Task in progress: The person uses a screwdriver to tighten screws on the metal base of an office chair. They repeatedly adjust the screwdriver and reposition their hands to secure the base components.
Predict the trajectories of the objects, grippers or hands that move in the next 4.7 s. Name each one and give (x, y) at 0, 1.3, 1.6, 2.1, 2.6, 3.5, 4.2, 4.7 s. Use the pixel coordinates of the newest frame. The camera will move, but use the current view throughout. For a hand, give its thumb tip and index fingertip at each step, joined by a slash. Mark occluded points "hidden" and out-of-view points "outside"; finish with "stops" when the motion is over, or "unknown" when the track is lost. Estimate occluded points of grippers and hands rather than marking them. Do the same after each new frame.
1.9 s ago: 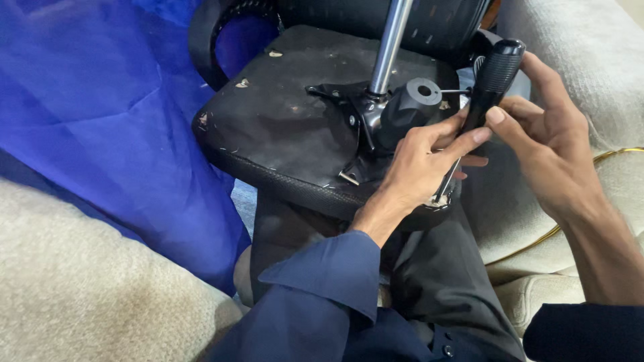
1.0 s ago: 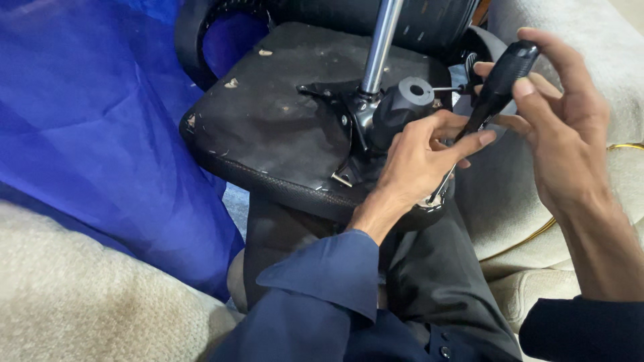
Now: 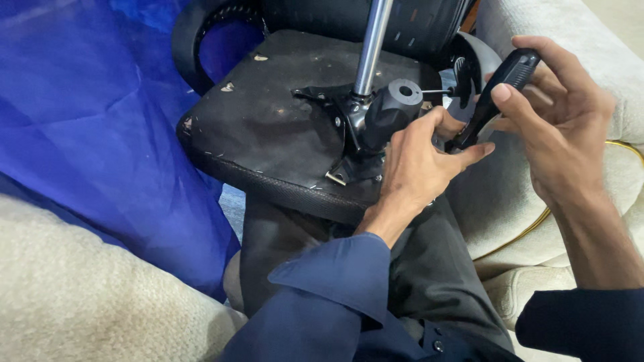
black-handled screwdriver: (488, 106) (482, 106) (478, 103) (466, 103) (449, 104) (447, 103) (440, 104) (439, 102)
left hand: (493, 151)/(462, 135) (483, 149)/(455, 142) (475, 136)/(472, 131) (462, 148)/(461, 138) (441, 161)/(440, 150) (441, 166)/(436, 155) (441, 165)/(437, 153) (437, 155)/(425, 151)
right hand: (500, 92)/(518, 40) (485, 98)/(503, 42) (501, 89)/(476, 75) (456, 113)/(453, 99) (440, 119)/(431, 110) (443, 119)/(435, 114) (436, 121)/(435, 112) (430, 119)/(429, 111)

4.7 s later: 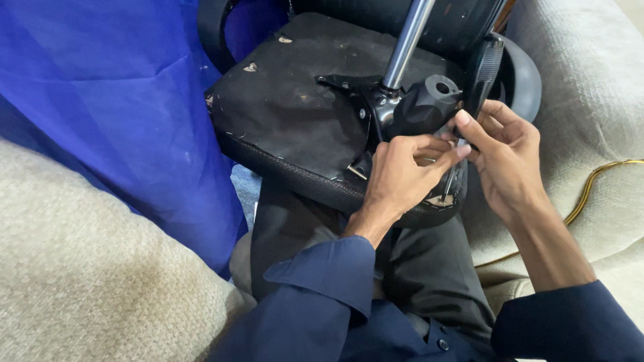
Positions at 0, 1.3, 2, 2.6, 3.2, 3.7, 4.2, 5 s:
black-handled screwdriver: (474, 99) (477, 89) (503, 92) (525, 105) (512, 106) (490, 122) (502, 116) (523, 106)
silver screw: hidden hidden (408, 183) (408, 183) (408, 183) hidden hidden (366, 141)
left hand: (466, 153)/(452, 148) (449, 151)/(413, 102) (442, 111)/(410, 85) (362, 168)/(355, 152) (399, 175)/(387, 172) (413, 192)/(402, 177) (408, 178)/(410, 163) (371, 116)/(355, 109)
right hand: (463, 116)/(462, 106) (485, 92)/(460, 90) (519, 90)/(484, 90) (537, 102)/(495, 111) (487, 93)/(470, 127) (448, 111)/(468, 138) (470, 98)/(464, 127) (550, 97)/(500, 105)

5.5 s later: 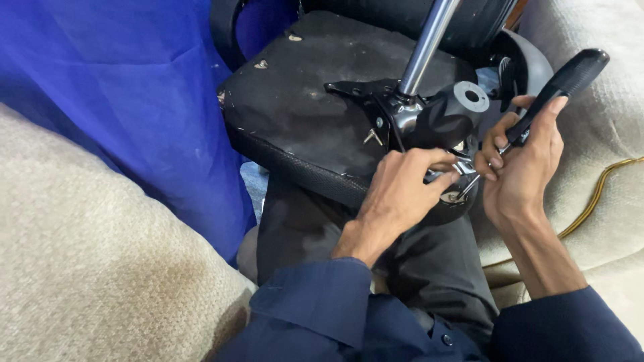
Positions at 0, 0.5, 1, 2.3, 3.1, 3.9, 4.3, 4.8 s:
black-handled screwdriver: (539, 109) (540, 109) (518, 105) (521, 114) (515, 109) (524, 112) (515, 108) (523, 115)
left hand: (458, 173)/(458, 155) (468, 176)/(471, 165) (473, 180)/(469, 174) (482, 178)/(477, 168) (483, 171)/(478, 164) (487, 178)/(472, 169) (482, 167)/(479, 160) (492, 176)/(476, 167)
right hand: (566, 103)/(514, 110) (566, 106)/(516, 109) (525, 103)/(486, 100) (502, 133)/(497, 112) (508, 130)/(510, 111) (511, 130)/(506, 121) (523, 123)/(500, 108) (515, 132)/(510, 114)

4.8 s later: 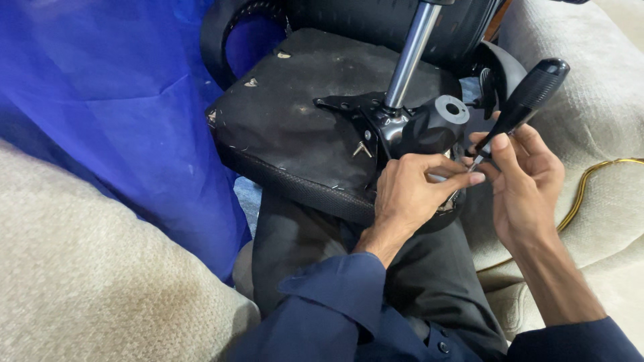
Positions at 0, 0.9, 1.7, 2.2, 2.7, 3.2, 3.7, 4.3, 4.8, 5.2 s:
black-handled screwdriver: (508, 121) (515, 121) (507, 114) (508, 116) (509, 115) (507, 111) (514, 115) (505, 111) (495, 111) (496, 110)
left hand: (481, 181)/(465, 172) (484, 179)/(468, 171) (475, 170)/(469, 171) (485, 173)/(469, 169) (479, 170)/(474, 166) (476, 170)/(469, 168) (489, 174)/(471, 172) (484, 171)/(470, 171) (464, 164)/(472, 155) (472, 174)/(467, 167)
right hand: (502, 137)/(496, 119) (517, 130)/(498, 124) (509, 132)/(502, 114) (492, 135)/(496, 120) (518, 126)/(488, 120) (503, 134)/(493, 121) (492, 130)/(491, 114) (508, 119)/(487, 113) (505, 117)/(479, 107) (504, 113)/(482, 102)

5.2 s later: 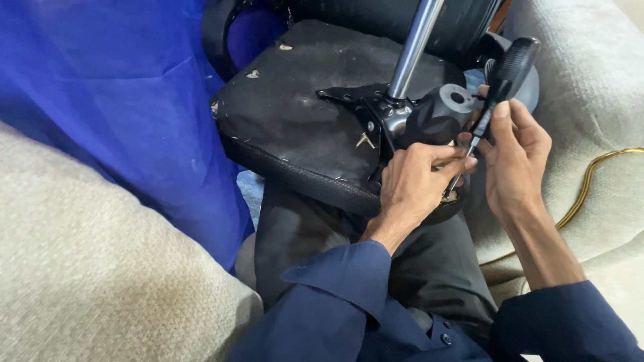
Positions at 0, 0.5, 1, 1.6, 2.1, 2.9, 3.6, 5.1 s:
black-handled screwdriver: (495, 101) (492, 101) (497, 98) (501, 103) (500, 101) (511, 106) (508, 101) (504, 101)
left hand: (472, 164)/(466, 158) (468, 161)/(463, 152) (477, 165)/(464, 157) (474, 166)/(466, 160) (470, 164)/(469, 158) (483, 171)/(466, 161) (447, 193)/(439, 182) (481, 165)/(469, 159)
right hand: (503, 103)/(482, 92) (502, 105)/(483, 91) (486, 106)/(485, 92) (501, 103)/(485, 88) (510, 108)/(488, 94) (500, 110)/(498, 98) (526, 102)/(507, 101) (498, 113)/(501, 101)

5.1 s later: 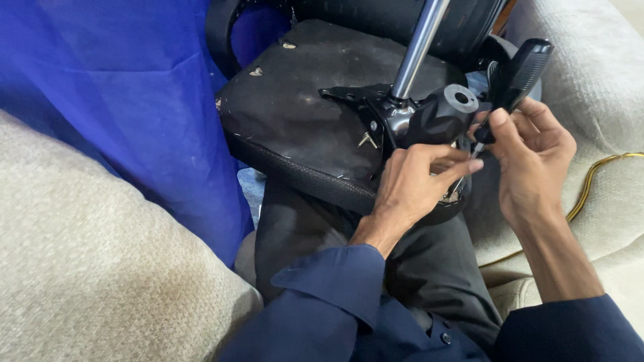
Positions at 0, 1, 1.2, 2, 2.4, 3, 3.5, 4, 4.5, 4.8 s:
left hand: (481, 165)/(469, 159) (473, 155)/(474, 162) (481, 157)/(476, 156) (475, 154)/(471, 153) (476, 161)/(466, 154) (477, 162)/(468, 154) (478, 155)/(475, 150) (475, 152)/(473, 148) (483, 160)/(471, 152) (480, 146)/(487, 142)
right hand: (499, 114)/(502, 102) (503, 113)/(491, 100) (515, 111)/(496, 100) (506, 105)/(489, 95) (498, 110)/(491, 100) (493, 113)/(489, 104) (521, 105)/(490, 103) (513, 107)/(493, 103) (506, 110)/(502, 101) (517, 103)/(489, 94)

